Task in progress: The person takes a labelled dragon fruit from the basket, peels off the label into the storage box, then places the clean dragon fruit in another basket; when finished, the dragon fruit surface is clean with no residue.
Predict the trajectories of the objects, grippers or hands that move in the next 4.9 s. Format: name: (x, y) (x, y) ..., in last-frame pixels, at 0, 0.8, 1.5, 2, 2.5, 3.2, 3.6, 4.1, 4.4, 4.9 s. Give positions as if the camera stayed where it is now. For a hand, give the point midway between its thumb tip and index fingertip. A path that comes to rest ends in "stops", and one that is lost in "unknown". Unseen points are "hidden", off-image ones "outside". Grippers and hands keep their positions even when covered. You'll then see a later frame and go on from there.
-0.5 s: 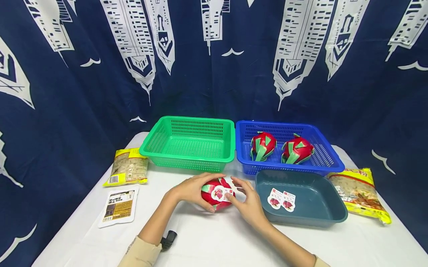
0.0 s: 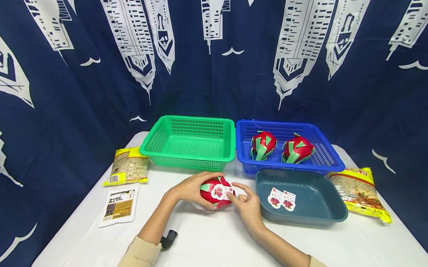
red dragon fruit: (216, 193) (215, 193) (215, 189) (215, 189) (216, 189) (216, 189) (216, 189) (216, 188) (227, 177) (287, 134)
white fruit label sticker: (224, 193) (223, 193) (244, 187) (305, 200) (303, 204) stops
left hand: (224, 192) (224, 191) (222, 187) (222, 187) (222, 188) (222, 187) (222, 187) (223, 188) (234, 175) (293, 133)
right hand: (234, 188) (236, 189) (265, 184) (312, 190) (303, 194) (302, 197) (303, 202) (313, 178) (334, 153) (333, 160)

